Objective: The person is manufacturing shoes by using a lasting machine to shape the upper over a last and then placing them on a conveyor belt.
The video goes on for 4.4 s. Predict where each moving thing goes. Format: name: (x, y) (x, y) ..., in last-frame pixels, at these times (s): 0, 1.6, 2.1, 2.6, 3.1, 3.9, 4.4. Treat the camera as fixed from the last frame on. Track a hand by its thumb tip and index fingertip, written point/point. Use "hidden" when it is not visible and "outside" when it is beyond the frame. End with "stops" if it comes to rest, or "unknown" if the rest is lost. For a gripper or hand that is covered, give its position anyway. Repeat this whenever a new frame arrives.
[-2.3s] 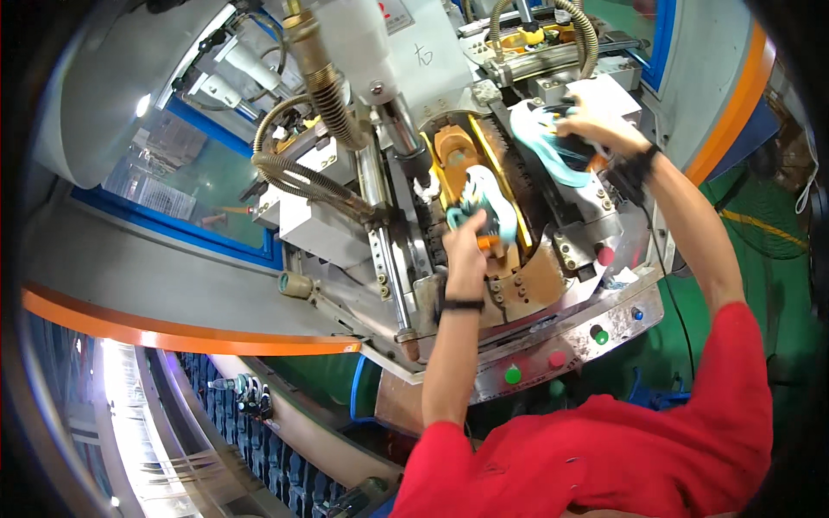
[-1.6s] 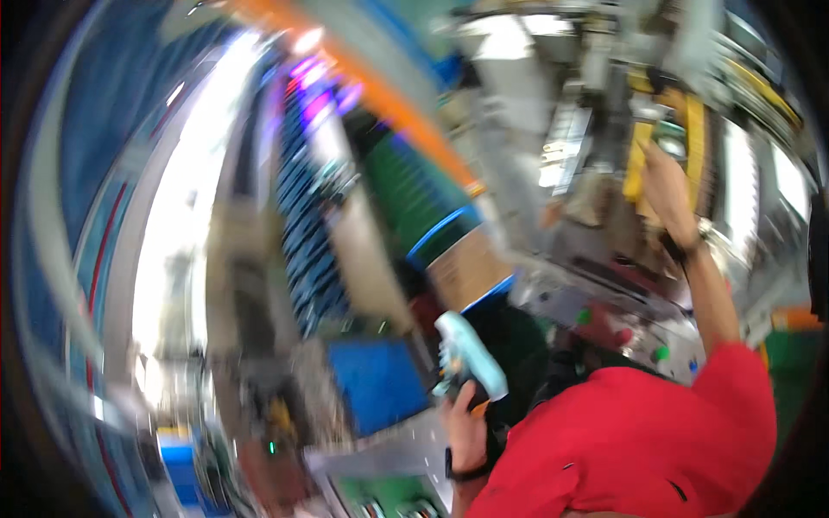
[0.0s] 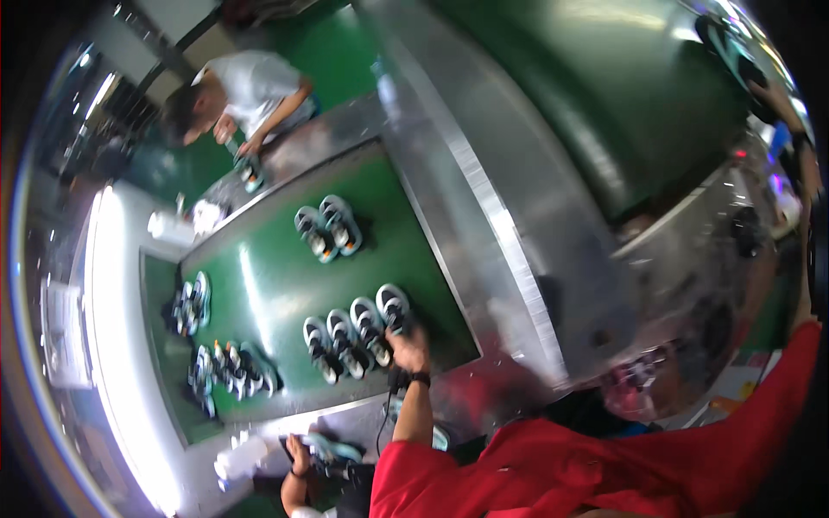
black and turquoise sneaker: (394, 311) hidden hidden hidden hidden (398, 336) (398, 336)
black and turquoise sneaker: hidden hidden (675, 517) (702, 514) (675, 475) (513, 390) (382, 232)
black and turquoise sneaker: hidden outside outside (672, 517) stops
left hand: (418, 328)/(391, 325) outside (664, 516)/(673, 506) (690, 496)/(695, 483) (644, 469)/(645, 457) (493, 382)/(488, 373) (385, 239)/(369, 238)
right hand: (750, 82)/(753, 77) outside outside (678, 517)/outside (667, 499)/(671, 499) (768, 388)/(776, 382) outside

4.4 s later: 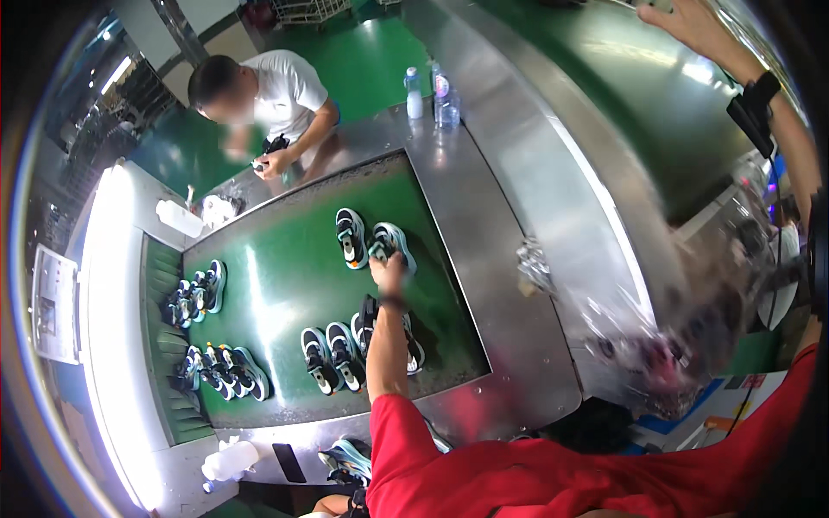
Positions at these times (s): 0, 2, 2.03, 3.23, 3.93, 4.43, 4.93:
black and turquoise sneaker: (391, 249) hidden hidden hidden (374, 255) stops
black and turquoise sneaker: hidden hidden hidden (707, 489) (597, 469) (447, 351) (435, 337)
left hand: (392, 257)/(375, 255) outside outside (691, 484)/(692, 473) (585, 472)/(584, 463) (448, 354)/(440, 349) (467, 368)/(455, 353)
right hand: (643, 23)/outside outside outside outside (631, 482)/(632, 480) (701, 414)/(700, 414) (713, 299)/(711, 302)

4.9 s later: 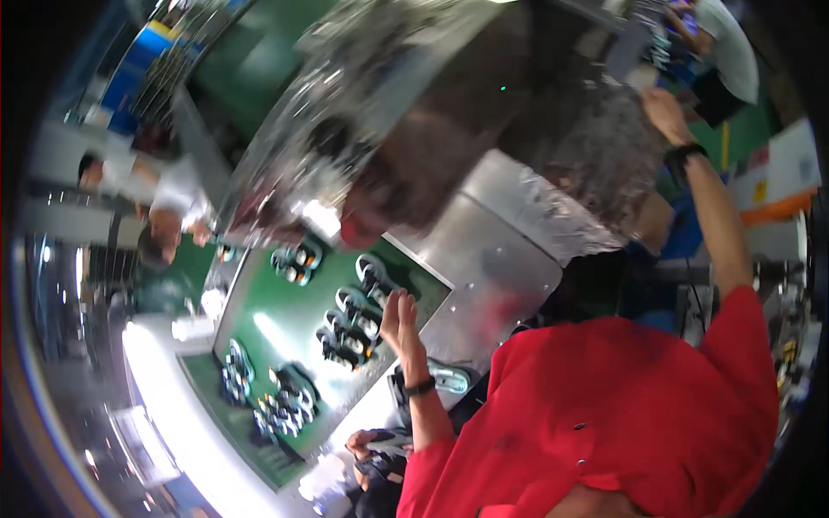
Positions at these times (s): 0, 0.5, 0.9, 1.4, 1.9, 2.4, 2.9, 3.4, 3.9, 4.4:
black and turquoise sneaker: hidden hidden outside outside outside outside (644, 133) (602, 111) (734, 217) (757, 424)
left hand: (402, 300)/(395, 292) (660, 215)/(558, 135) outside outside outside (493, 49)/outside (569, 154)/(564, 100) (568, 153)/(545, 117) (688, 217)/(674, 190) (766, 368)/(759, 366)
right hand: (643, 93)/(646, 97) (622, 96)/(621, 98) (631, 104)/(636, 92) (635, 110)/(643, 100) (638, 116)/(642, 101) (642, 101)/(647, 87) (655, 174)/(655, 111) (604, 144)/(606, 102) (726, 250)/(741, 210) (748, 434)/(754, 433)

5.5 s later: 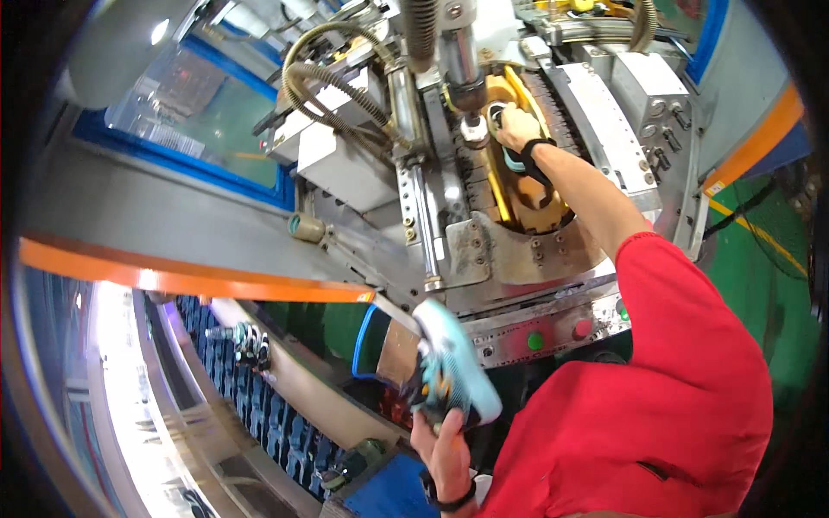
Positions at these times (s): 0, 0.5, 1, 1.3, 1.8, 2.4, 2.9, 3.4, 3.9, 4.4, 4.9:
black and turquoise sneaker: hidden hidden hidden hidden hidden hidden hidden (681, 145) (530, 119) (557, 181) (440, 439)
black and turquoise sneaker: (449, 366) (475, 450) (494, 505) outside outside hidden hidden hidden hidden hidden hidden
black and turquoise sneaker: hidden hidden outside outside outside outside outside (566, 286) (706, 184) (582, 107) (508, 138)
left hand: (454, 412)/(432, 388) (489, 465)/(484, 457) (501, 508)/(498, 505) outside outside outside outside (565, 346)/(540, 313) (549, 129)/(510, 134) (534, 199)/(531, 193) (455, 458)/(435, 445)
right hand: (503, 124)/(509, 111) (506, 318)/(504, 314) (463, 330)/(459, 326) (297, 507)/(288, 503) outside unknown

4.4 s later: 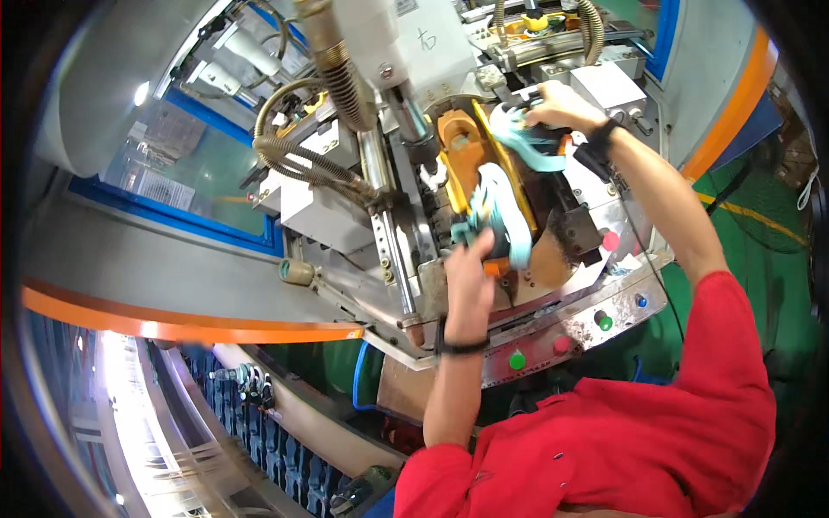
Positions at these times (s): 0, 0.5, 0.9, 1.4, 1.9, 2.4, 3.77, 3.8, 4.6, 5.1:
black and turquoise sneaker: (497, 220) (421, 458) (469, 490) outside outside outside hidden hidden hidden hidden
black and turquoise sneaker: hidden hidden hidden hidden hidden hidden (620, 252) (620, 252) (464, 167) (424, 366)
black and turquoise sneaker: (531, 132) (467, 171) (471, 186) hidden hidden hidden hidden hidden hidden hidden
black and turquoise sneaker: hidden hidden hidden outside hidden hidden (462, 511) (482, 485) (624, 147) (463, 175)
left hand: (490, 233)/(488, 226) (445, 475)/(427, 466) (495, 485)/(488, 478) outside outside outside (446, 477)/(439, 445) (463, 454)/(450, 422) (477, 180)/(458, 180) (444, 404)/(438, 383)
right hand: (533, 123)/(543, 110) (466, 168)/(469, 148) (490, 348)/(488, 347) (399, 406)/(393, 404) outside outside (497, 474)/(459, 425) (507, 452)/(479, 399) (638, 155)/(643, 131) (466, 152)/(474, 145)

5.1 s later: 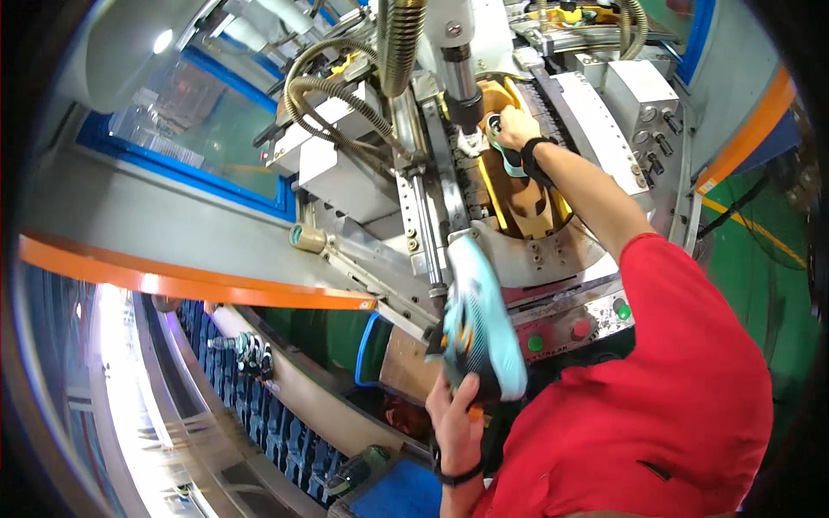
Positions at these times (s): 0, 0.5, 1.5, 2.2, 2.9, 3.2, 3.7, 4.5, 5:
black and turquoise sneaker: (479, 324) (458, 472) outside outside hidden hidden hidden hidden hidden
black and turquoise sneaker: hidden hidden hidden hidden hidden hidden (582, 130) (531, 202) (440, 440)
black and turquoise sneaker: (504, 145) (507, 167) hidden hidden hidden hidden hidden hidden hidden
black and turquoise sneaker: hidden hidden hidden outside outside outside (634, 209) (561, 119) (499, 148)
left hand: (474, 375)/(466, 353) (479, 469)/(478, 461) outside outside outside outside/(364, 505) (575, 198)/(548, 191) (522, 221)/(520, 213) (459, 463)/(440, 453)
right hand: (506, 126)/(512, 120) (504, 285)/(499, 280) outside outside outside outside/(368, 505) (666, 237)/(670, 198) (567, 105)/(576, 92) (489, 141)/(498, 120)

